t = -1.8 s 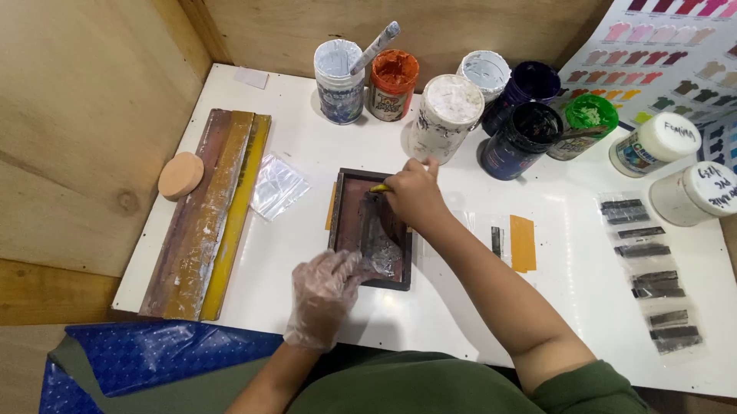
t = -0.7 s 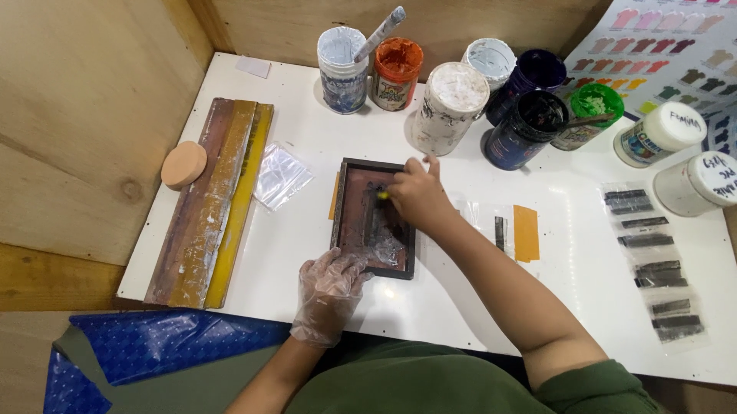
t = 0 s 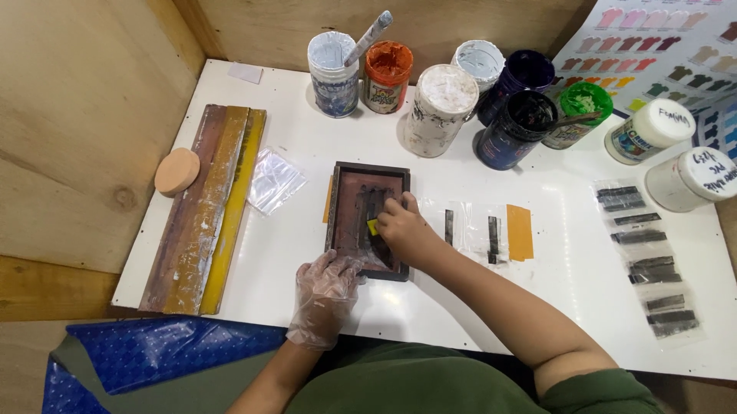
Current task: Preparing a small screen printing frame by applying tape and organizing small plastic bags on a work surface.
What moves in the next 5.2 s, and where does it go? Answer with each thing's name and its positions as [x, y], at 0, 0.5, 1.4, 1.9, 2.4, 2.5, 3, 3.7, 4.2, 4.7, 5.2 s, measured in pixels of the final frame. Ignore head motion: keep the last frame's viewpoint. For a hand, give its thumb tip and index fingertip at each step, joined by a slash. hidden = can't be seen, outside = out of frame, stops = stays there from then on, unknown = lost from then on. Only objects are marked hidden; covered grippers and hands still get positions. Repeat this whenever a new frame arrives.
small yellow squeegee: [374, 227] [376, 213] [371, 236] [375, 208] [373, 213] [374, 214] [371, 223] [377, 179] [371, 198] [368, 220] [369, 217]
right hand: [394, 225]/[387, 232] [382, 227]/[381, 217] [375, 243]/[377, 237] [385, 207]/[383, 208] [375, 218]/[375, 211] [381, 213]/[377, 211] [378, 222]/[379, 221] [384, 184]/[385, 181] [378, 201]/[382, 197] [376, 224]/[381, 219] [376, 220]/[381, 215]

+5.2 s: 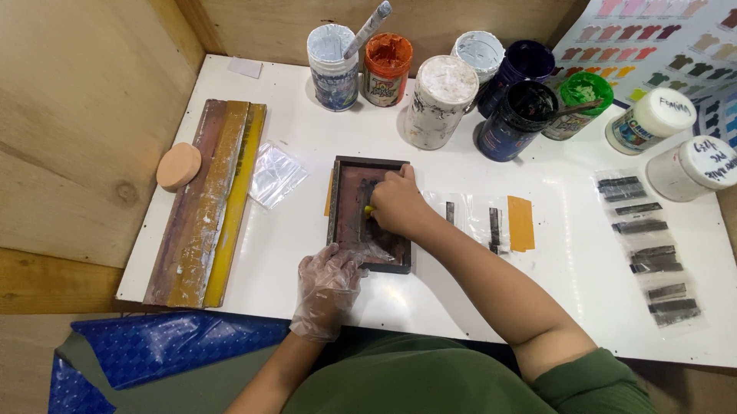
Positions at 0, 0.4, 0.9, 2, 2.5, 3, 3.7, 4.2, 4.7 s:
small yellow squeegee: [370, 210] [370, 215] [372, 183] [390, 168] [531, 190] [532, 195] [532, 197] [507, 194] [517, 203]
left hand: [359, 273]/[355, 264] [358, 274]/[355, 266] [357, 273]/[357, 264] [360, 275]/[364, 265] [356, 270]/[352, 250] [352, 268]/[348, 252] [343, 265]/[348, 250] [344, 267]/[349, 250] [348, 268]/[358, 257]
right hand: [377, 214]/[381, 209] [377, 217]/[382, 212] [379, 186]/[385, 179] [394, 164]/[395, 157] [546, 190]/[537, 190] [543, 199]/[534, 192] [545, 202]/[537, 198] [520, 196]/[513, 194] [530, 205]/[522, 204]

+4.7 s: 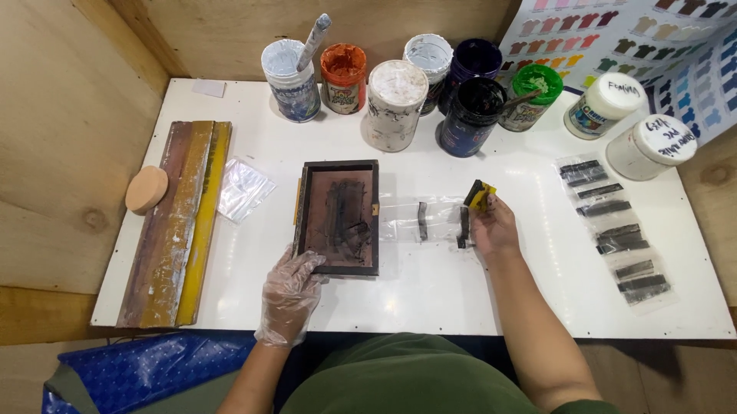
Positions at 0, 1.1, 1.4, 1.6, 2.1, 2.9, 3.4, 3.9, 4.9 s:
small dark wooden screen printing frame: [339, 217] [283, 196] [279, 196] [280, 199] [289, 205] [223, 215] [218, 218] [220, 223] [224, 213]
small yellow squeegee: [480, 195] [478, 202] [472, 198] [477, 198] [475, 197] [255, 260] [246, 259] stops
left hand: [315, 273]/[323, 261] [275, 268]/[268, 254] [273, 269]/[268, 255] [277, 267]/[272, 255] [282, 265]/[282, 253] [220, 285]/[221, 267] [205, 290]/[206, 272] [210, 286]/[207, 272] [193, 273]/[192, 258]
right hand: [492, 196]/[484, 196] [486, 197]/[480, 202] [481, 194]/[478, 200] [486, 195]/[480, 197] [484, 197]/[480, 191] [254, 266]/[251, 264] [249, 268]/[241, 266] [247, 279]/[239, 270] [450, 210]/[453, 210]

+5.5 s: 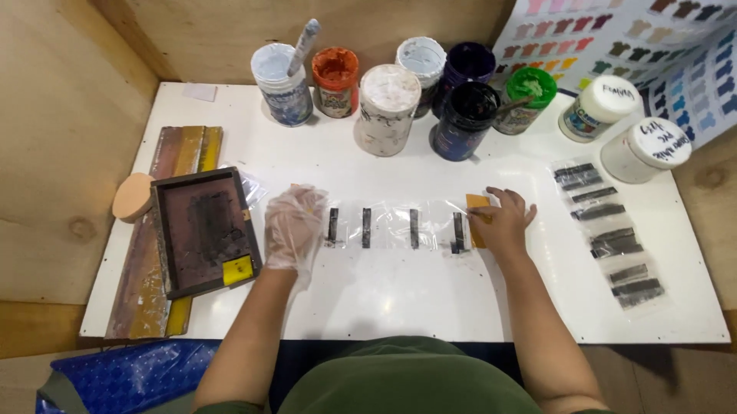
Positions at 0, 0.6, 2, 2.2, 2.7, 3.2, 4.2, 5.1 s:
clear plastic bag strip with black printed bars: [391, 228] [402, 222] [593, 245] [601, 216] [614, 243] [618, 234] [620, 227] [590, 207]
left hand: [322, 205]/[313, 198] [393, 190]/[401, 174] [551, 210]/[532, 198] [569, 167]/[553, 166] [624, 157]/[621, 153] [638, 151]/[638, 139] [523, 197]/[524, 184] [450, 223]/[451, 213]
right hand: [471, 215]/[471, 212] [470, 200]/[471, 192] [708, 268]/[709, 261] [714, 264]/[713, 259] [666, 307]/[673, 310] [663, 300]/[672, 303] [688, 267]/[712, 261] [610, 164]/[605, 169]

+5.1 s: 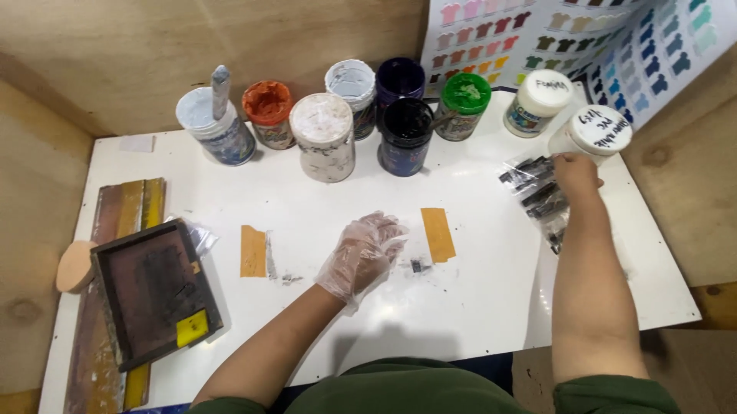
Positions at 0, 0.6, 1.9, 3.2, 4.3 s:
small dark wooden screen printing frame: [155, 294] [155, 294] [155, 294] [130, 293] [131, 314]
clear plastic bag strip with black printed bars: [546, 200] [545, 200] [568, 217] stops
folded clear plastic bags: [200, 237] [200, 237] [200, 237] [192, 240] [209, 204]
left hand: [401, 246]/[402, 233] [354, 242]/[357, 223] [184, 206]/[176, 231] [82, 326]/[80, 338] [85, 343]/[74, 367]
right hand: [557, 156]/[554, 161] [562, 165]/[570, 147] [445, 243]/[437, 234] [220, 256]/[214, 243] [228, 196]/[231, 193]

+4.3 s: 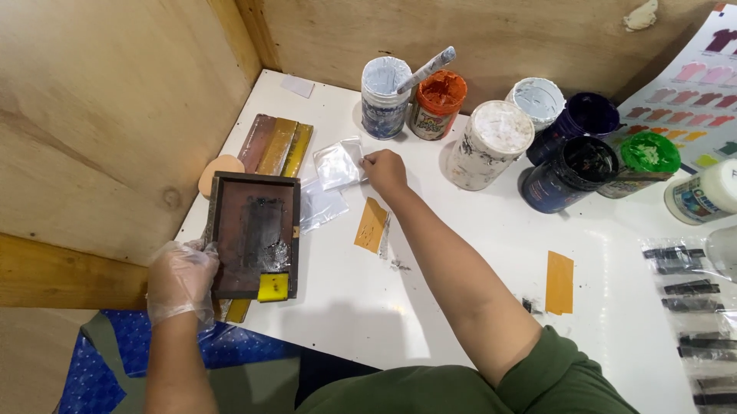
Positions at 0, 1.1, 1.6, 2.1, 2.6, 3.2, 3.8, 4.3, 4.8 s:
small dark wooden screen printing frame: [253, 236] [275, 232] [280, 238] [280, 246] stops
folded clear plastic bags: [340, 163] [455, 223] [463, 237] [463, 266] [477, 281] [482, 274] [485, 271] [476, 286] [481, 305]
left hand: [215, 246]/[199, 263] [231, 242]/[226, 250] [235, 238]/[228, 239] [392, 273]/[383, 269] [484, 314]/[479, 319] [486, 302]/[485, 313] [483, 309]/[480, 311] [468, 315]/[480, 312] [473, 340]/[470, 322]
right hand: [364, 163]/[364, 161] [474, 232]/[473, 225] [487, 246]/[486, 239] [480, 290]/[486, 280] [483, 319]/[487, 315] [486, 302]/[485, 301] [488, 315]/[490, 299] [491, 331]/[487, 323] [487, 346]/[486, 339]

